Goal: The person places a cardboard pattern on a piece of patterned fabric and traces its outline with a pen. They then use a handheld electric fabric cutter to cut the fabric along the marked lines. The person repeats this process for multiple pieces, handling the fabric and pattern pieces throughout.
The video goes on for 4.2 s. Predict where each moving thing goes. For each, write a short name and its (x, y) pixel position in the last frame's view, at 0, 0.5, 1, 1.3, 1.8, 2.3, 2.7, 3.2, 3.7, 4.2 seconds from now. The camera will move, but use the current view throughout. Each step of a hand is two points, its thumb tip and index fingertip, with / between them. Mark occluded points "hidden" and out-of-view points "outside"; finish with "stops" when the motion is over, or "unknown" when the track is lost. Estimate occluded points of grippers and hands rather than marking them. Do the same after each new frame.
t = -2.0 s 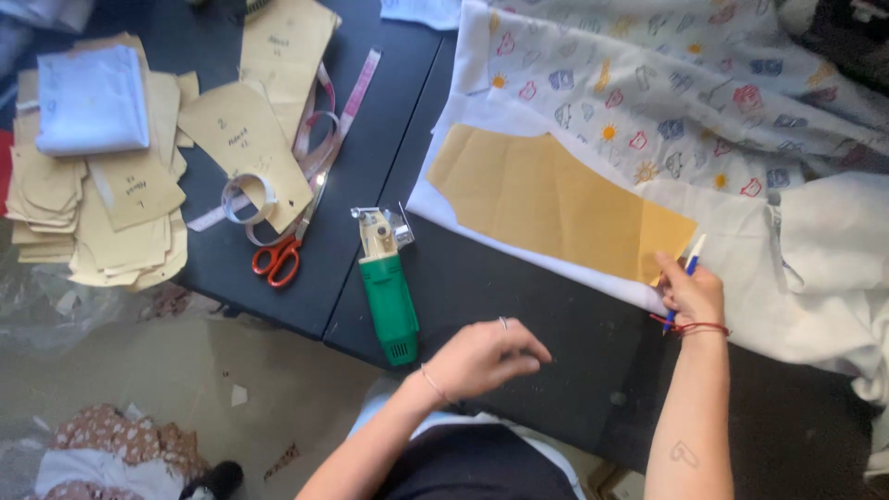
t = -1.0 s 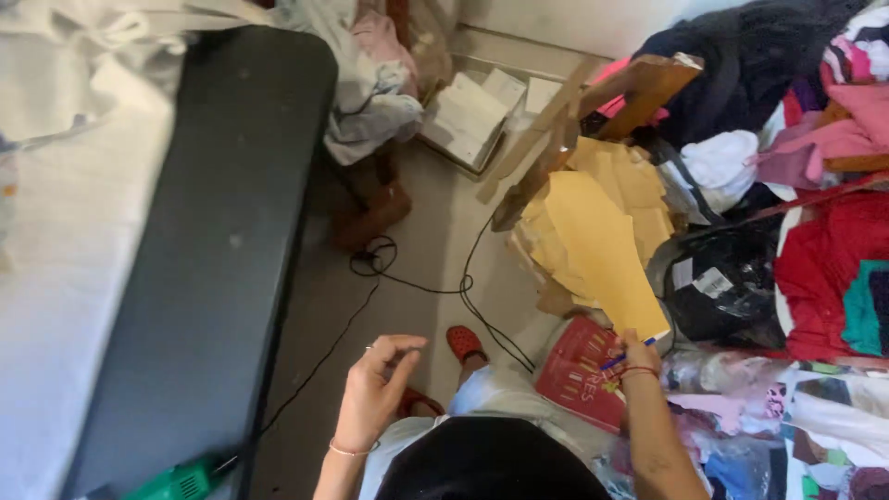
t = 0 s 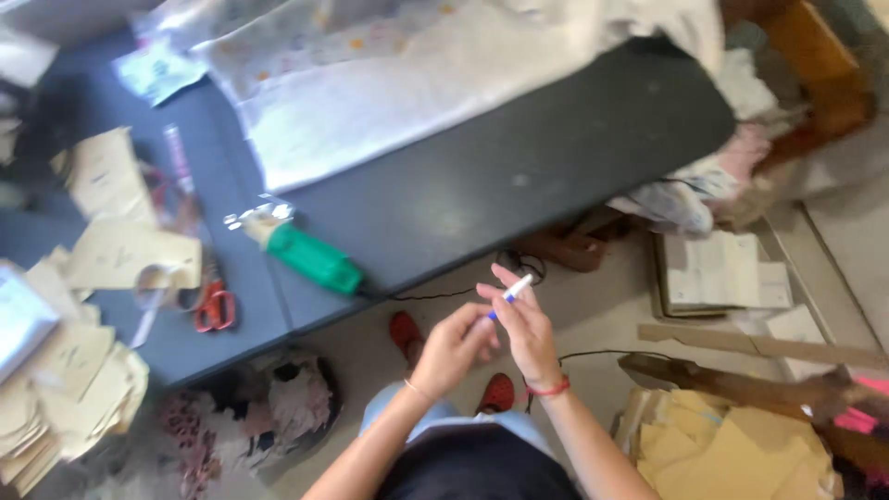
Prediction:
blue pen with white tip: (506, 297) (216, 241) stops
green electric fabric cutter: (299, 253) (279, 238) (457, 181) (533, 141) (512, 112) (480, 52) (510, 35) (499, 13) (438, 24) (381, 35)
left hand: (488, 323)/(500, 314) (219, 268)/(196, 238) (261, 226)/(262, 200) (440, 135)/(439, 107) (462, 110)/(458, 90) (461, 111)/(456, 91) (384, 111)/(383, 95) (368, 119)/(362, 95) (363, 115)/(357, 96) (357, 114)/(354, 96)
right hand: (499, 301)/(484, 287) (280, 267)/(277, 211) (432, 164)/(433, 168) (500, 144)/(517, 135) (470, 100)/(507, 101) (433, 50)/(465, 53) (497, 40)/(497, 33) (504, 20)/(487, 14) (442, 28)/(428, 22) (382, 39)/(375, 35)

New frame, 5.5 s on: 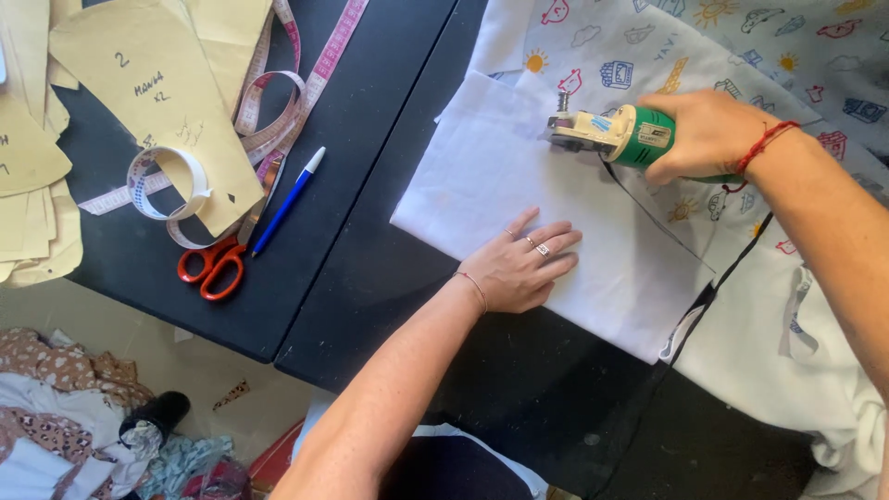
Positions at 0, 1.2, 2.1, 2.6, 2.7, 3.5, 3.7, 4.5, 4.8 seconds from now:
green electric fabric cutter: (639, 137) (592, 214) (753, 382) (727, 362) (716, 359) (603, 313) (562, 296) (501, 325) (495, 300)
left hand: (550, 282)/(571, 259) (514, 294)/(538, 264) (620, 393)/(655, 373) (617, 392)/(651, 373) (618, 393)/(652, 373) (615, 380)/(652, 364) (613, 383)/(648, 371) (404, 260)/(418, 247) (405, 258)/(416, 247)
right hand: (657, 177)/(636, 136) (575, 271)/(603, 209) (757, 425)/(746, 373) (733, 404)/(727, 357) (725, 400)/(715, 350) (597, 355)/(607, 303) (553, 340)/(569, 292) (469, 350)/(509, 312) (466, 330)/(506, 297)

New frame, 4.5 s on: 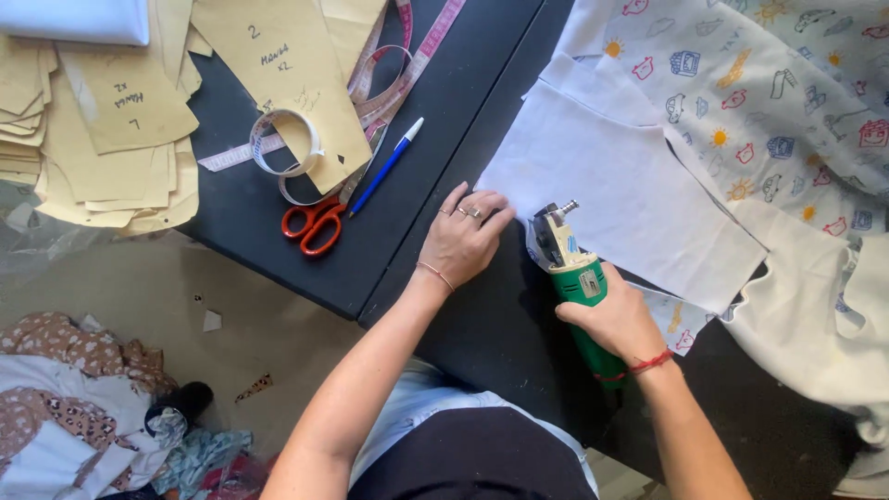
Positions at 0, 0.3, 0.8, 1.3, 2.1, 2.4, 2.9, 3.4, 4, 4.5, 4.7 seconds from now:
green electric fabric cutter: (579, 285) (571, 260) (563, 190) (482, 195) (516, 92) (515, 174) (731, 400) (857, 360) outside outside outside
bunch of fabric scraps: (671, 317) (671, 317) (550, 244) (567, 241) (537, 219) (469, 159) (575, 263) (587, 273) (602, 281) (636, 231) (647, 234)
left hand: (494, 221)/(510, 208) (495, 219)/(508, 208) (500, 196)/(506, 191) (471, 148)/(462, 153) (454, 157)/(445, 156) (411, 106)/(403, 121) (722, 206)/(736, 192) (732, 224)/(735, 198) (776, 225)/(766, 207) (761, 252)/(752, 234) (718, 258)/(722, 207)
right hand: (552, 306)/(582, 275) (548, 287)/(580, 262) (538, 228)/(570, 197) (463, 223)/(506, 230) (496, 112)/(531, 148) (485, 214)/(511, 202) (663, 393)/(671, 386) (767, 344)/(773, 352) (798, 325)/(799, 334) (813, 311)/(828, 318) (794, 358)/(811, 359)

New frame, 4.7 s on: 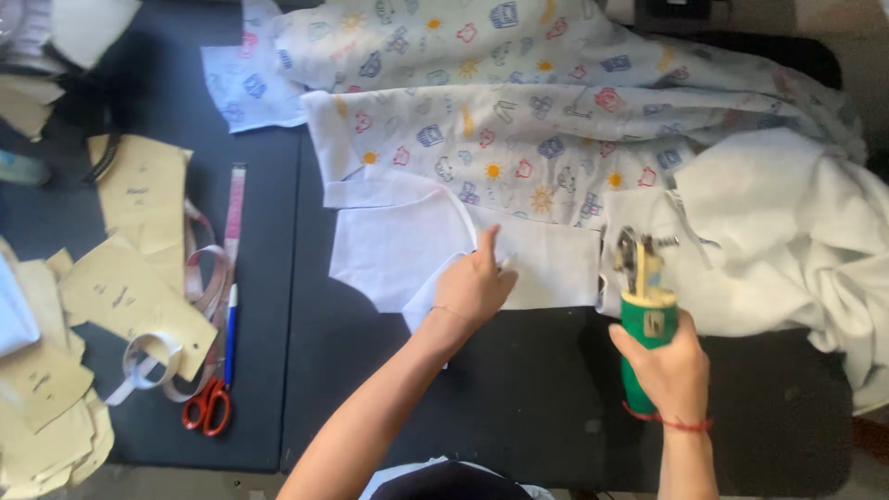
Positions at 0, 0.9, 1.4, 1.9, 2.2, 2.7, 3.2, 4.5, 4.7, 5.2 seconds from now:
green electric fabric cutter: (647, 319) hidden hidden hidden hidden (621, 468) stops
white cut fabric piece: (451, 257) (451, 257) (451, 257) (451, 257) (451, 257) (451, 257) (451, 257) (461, 297) (421, 389) (391, 404)
white cut fabric piece: hidden hidden hidden outside outside (22, 404) (271, 449) (398, 418) (398, 418) (373, 428)
bunch of fabric scraps: (438, 285) (101, 476) outside outside stops
left hand: (504, 275)/(493, 229) outside outside outside outside outside (292, 471)/(325, 390) (307, 312)/(299, 281) (296, 388)/(283, 384) (342, 426)/(342, 400)
right hand: (617, 330)/(651, 317) (460, 381)/(470, 361) (188, 411)/(171, 382) (244, 400)/(241, 380) (281, 423)/(282, 406) (201, 405)/(194, 380) (310, 456)/(372, 362) (580, 323)/(599, 307) (528, 406)/(542, 410) (452, 413)/(482, 394)

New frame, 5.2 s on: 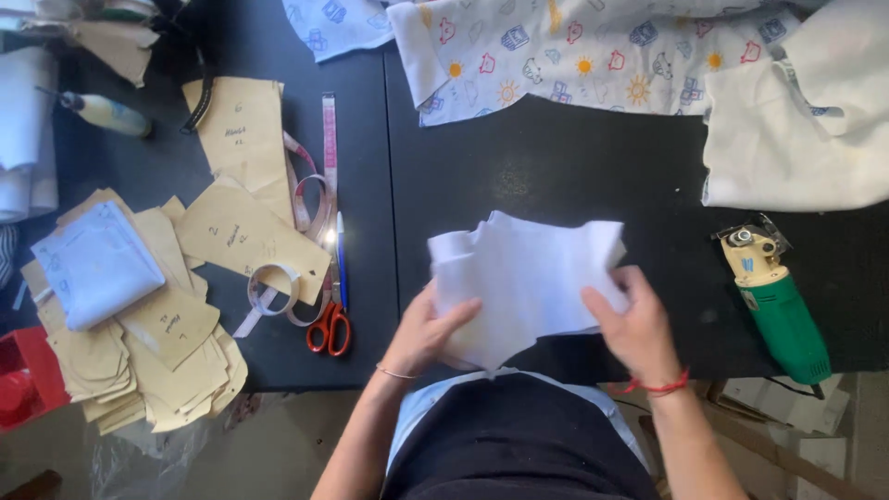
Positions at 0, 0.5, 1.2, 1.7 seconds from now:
white cut fabric piece: (525, 285) (407, 298) outside outside
white cut fabric piece: (525, 294) (338, 349) outside outside
left hand: (485, 305)/(474, 289) (341, 352)/(338, 315) outside (382, 173)/(376, 148)
right hand: (582, 292)/(605, 277) (416, 325)/(416, 258) (452, 295)/(473, 238) (709, 230)/(750, 206)

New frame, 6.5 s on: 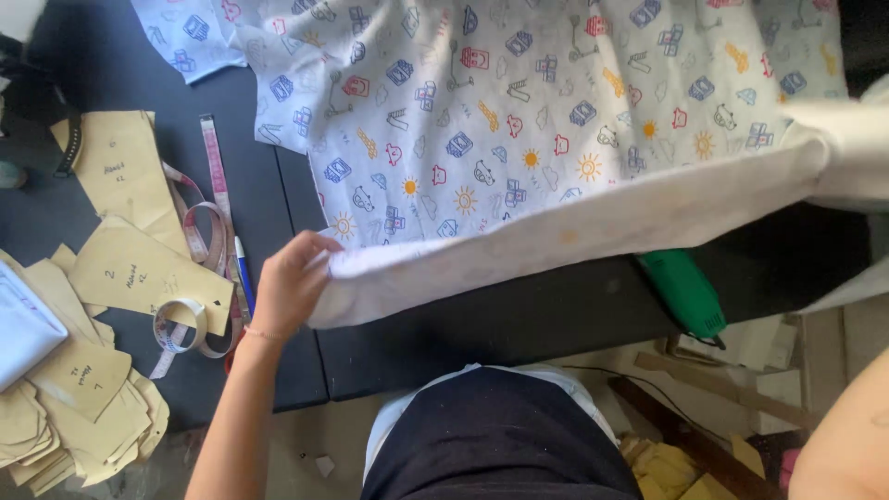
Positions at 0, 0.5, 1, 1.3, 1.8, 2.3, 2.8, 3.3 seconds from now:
green electric fabric cutter: (681, 289) (681, 289) (681, 289) (681, 289) (590, 319) (557, 335) stops
large patterned fabric with white reverse: (556, 153) (550, 93) (520, 115) (539, 109) (549, 109) (551, 123) (549, 114) (542, 120)
left hand: (337, 262)/(341, 246) (344, 167)/(342, 172) (307, 97)/(248, 69) (274, 107)/(250, 88) (378, 286)/(354, 251) (355, 296)/(338, 302) (338, 293)/(335, 299) (352, 285)/(347, 290)

